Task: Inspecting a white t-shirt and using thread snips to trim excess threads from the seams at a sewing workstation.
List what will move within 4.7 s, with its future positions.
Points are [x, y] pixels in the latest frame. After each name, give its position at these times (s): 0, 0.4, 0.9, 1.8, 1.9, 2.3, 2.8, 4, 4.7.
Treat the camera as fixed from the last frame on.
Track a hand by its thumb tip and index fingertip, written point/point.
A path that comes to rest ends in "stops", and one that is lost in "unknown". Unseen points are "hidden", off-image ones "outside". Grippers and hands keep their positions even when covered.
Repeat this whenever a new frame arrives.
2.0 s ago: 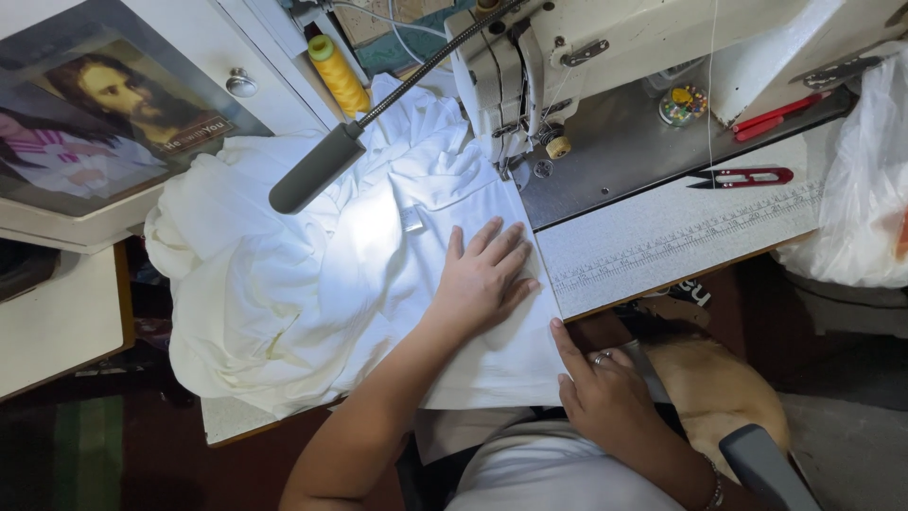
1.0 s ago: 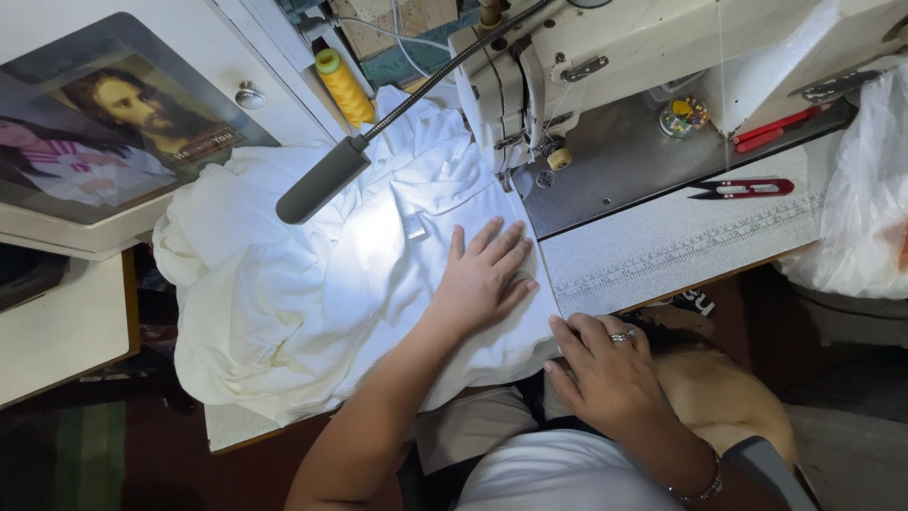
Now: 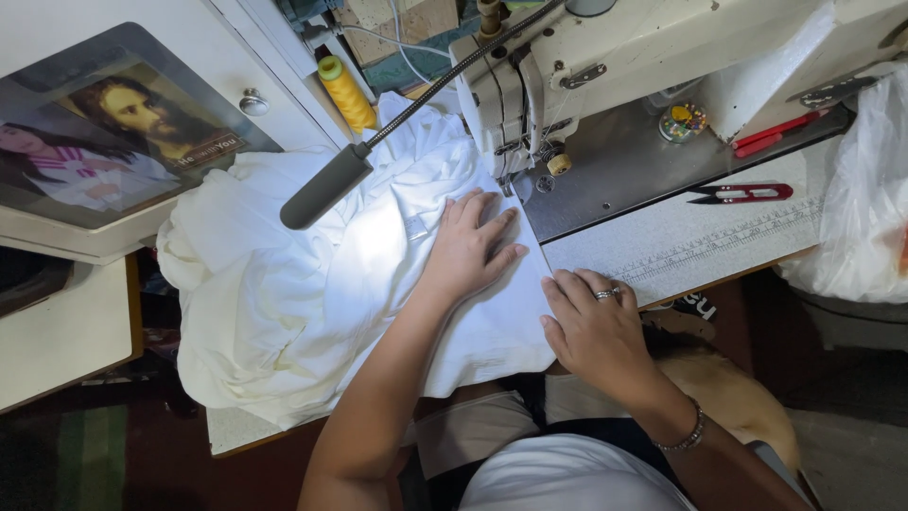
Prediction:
white t-shirt: [355, 273] [352, 270] [350, 270] [351, 264] [354, 264] [355, 267] [343, 277] [368, 311] [377, 311]
left hand: [521, 248]/[515, 212] [515, 236]/[496, 188] [507, 226]/[484, 169] [489, 192]/[466, 140] [489, 191]/[463, 138] [413, 296]/[386, 239] [211, 351]/[183, 318] [312, 301]/[242, 206] [295, 234]/[296, 177]
right hand: [547, 317]/[545, 284] [540, 302]/[538, 270] [537, 290]/[530, 252] [532, 250]/[519, 217] [531, 248]/[518, 217] [541, 275]/[559, 233] [502, 281]/[501, 271] [561, 480]/[545, 438] [571, 453]/[563, 428]

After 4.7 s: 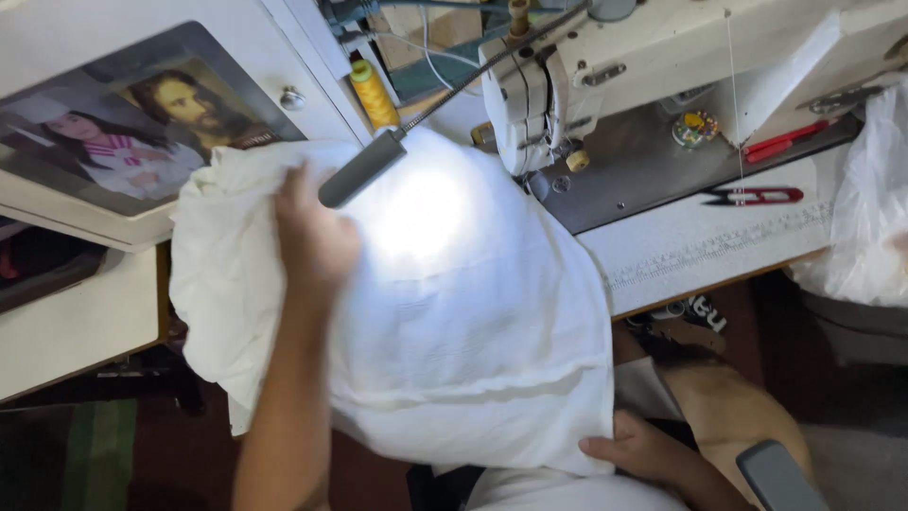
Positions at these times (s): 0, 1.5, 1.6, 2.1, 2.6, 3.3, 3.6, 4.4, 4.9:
white t-shirt: [397, 298] [380, 292] [381, 291] [383, 292] [381, 290] [379, 285] stops
left hand: [324, 221]/[327, 166] [507, 240]/[516, 216] [514, 237]/[523, 215] [534, 253]/[542, 233] [535, 305]/[549, 287] [545, 293]/[536, 254] [559, 298]/[536, 239] [566, 298]/[542, 236] [566, 297]/[544, 236]
right hand: [582, 445]/[574, 422] [589, 380]/[585, 389] [586, 385]/[585, 395] [600, 394]/[595, 405] [591, 397]/[599, 413] [582, 396]/[590, 413] [586, 397]/[598, 413] [596, 397]/[619, 413] [596, 396]/[616, 412]

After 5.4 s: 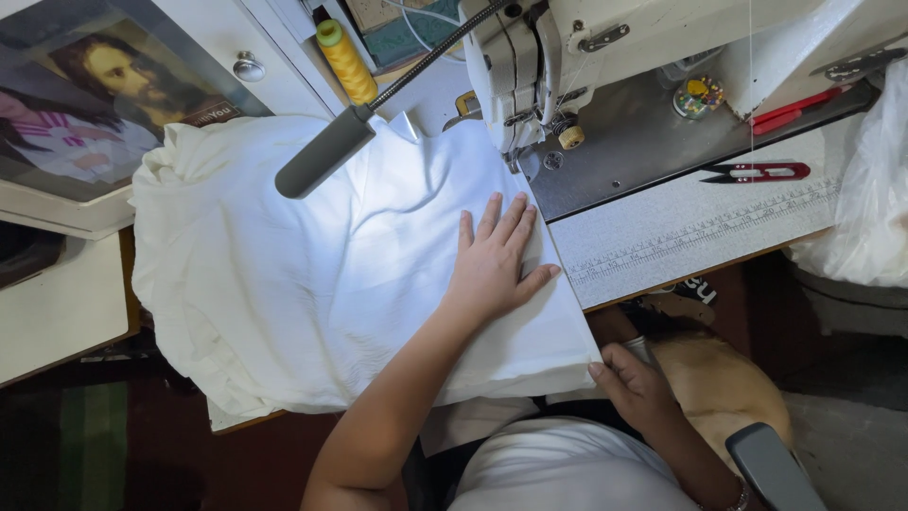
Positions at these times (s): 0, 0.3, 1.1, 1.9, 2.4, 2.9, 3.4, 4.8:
white t-shirt: [362, 270] [359, 267] [350, 269] [346, 267] [346, 268] [345, 265] [350, 264] [339, 260]
left hand: [557, 269]/[532, 206] [549, 253]/[525, 195] [538, 224]/[505, 172] [528, 198]/[493, 144] [501, 193]/[499, 156] [538, 287]/[543, 255] [535, 269]/[534, 234] [513, 227]/[510, 187]
right hand: [595, 366]/[606, 381] [591, 347]/[602, 366] [586, 325]/[583, 305] [564, 320]/[563, 292] [558, 308]/[557, 278] [550, 289]/[546, 263] [546, 271]/[541, 240] [543, 281]/[540, 238]

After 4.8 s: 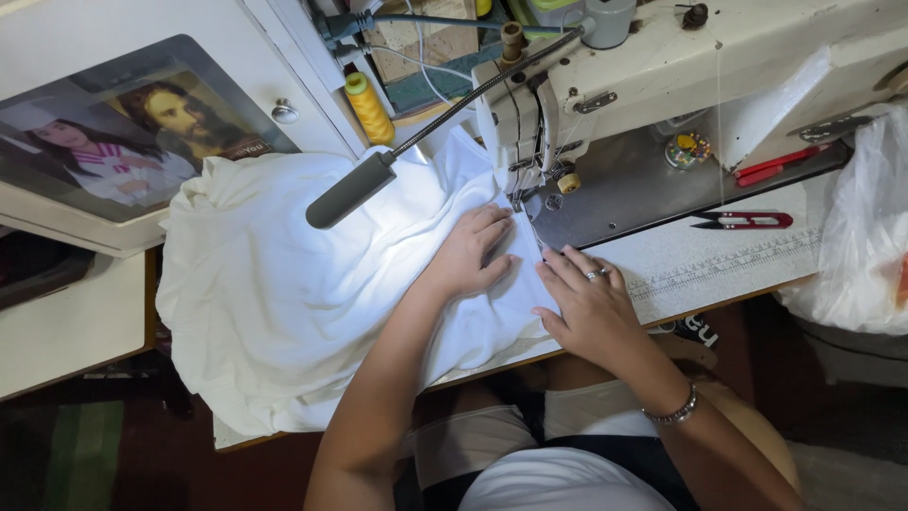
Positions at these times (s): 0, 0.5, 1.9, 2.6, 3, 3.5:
left hand: [514, 260]/[513, 223] [549, 285]/[524, 240] [547, 294]/[524, 234] [542, 276]/[519, 220] [539, 279]/[520, 224] [541, 290]/[524, 233]
right hand: [541, 312]/[540, 272] [551, 305]/[549, 273] [787, 173]/[820, 124] [800, 166]/[816, 133] [802, 165]/[795, 156] [803, 162]/[811, 136]

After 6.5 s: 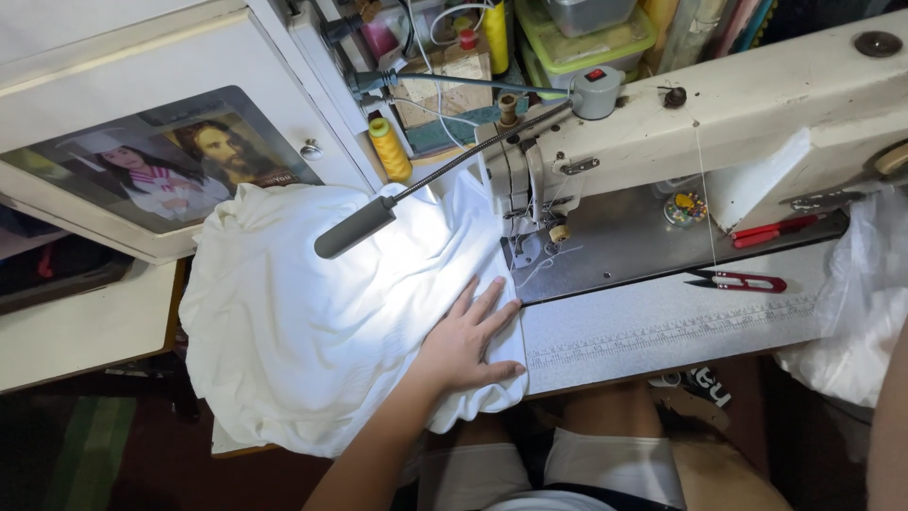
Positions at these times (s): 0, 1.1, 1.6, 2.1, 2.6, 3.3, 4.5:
red and black thread snips: [738, 281] [669, 295] [535, 306] [544, 297] [540, 299] [524, 300] [520, 304]
left hand: [522, 372]/[518, 304] [515, 337]/[515, 251] [509, 341]/[506, 248] [508, 339]/[507, 276] [490, 315]/[489, 301] [489, 310]/[483, 305] [486, 301]/[490, 277]
right hand: [782, 397]/[788, 320] [663, 291]/[662, 279] [521, 309]/[528, 304] [534, 306]/[539, 298] [526, 310]/[528, 283] [516, 307]/[517, 286] [512, 313]/[511, 305]

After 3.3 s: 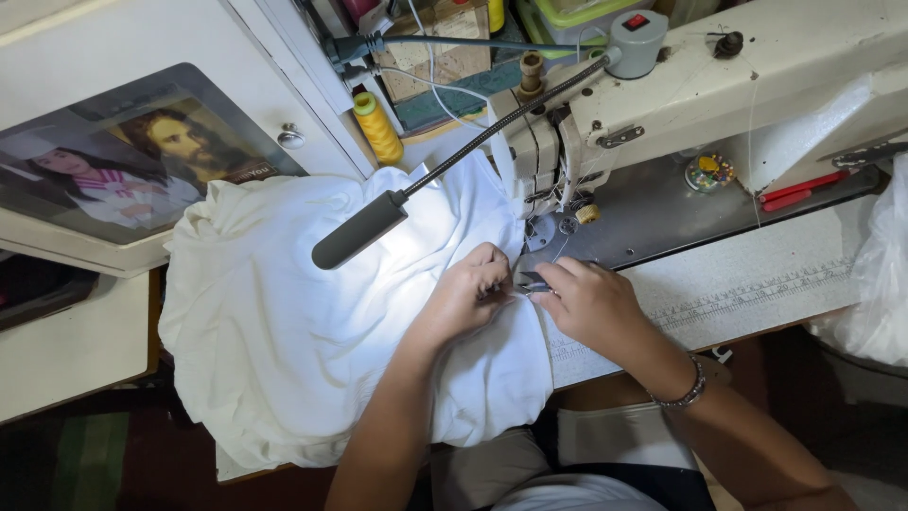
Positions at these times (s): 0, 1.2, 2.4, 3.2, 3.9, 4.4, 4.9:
red and black thread snips: [550, 285] [547, 290] [564, 286] [558, 297] [548, 294] [548, 291] [546, 314]
left hand: [510, 299]/[504, 293] [504, 288]/[506, 261] [521, 306]/[519, 295] [505, 301]/[532, 278] [510, 302]/[534, 268] [513, 300]/[533, 265] [508, 279]/[521, 259]
right hand: [540, 293]/[539, 269] [537, 300]/[534, 292] [547, 281]/[554, 292] [546, 305]/[549, 289] [530, 299]/[537, 283] [532, 294]/[536, 286] [540, 301]/[531, 293]

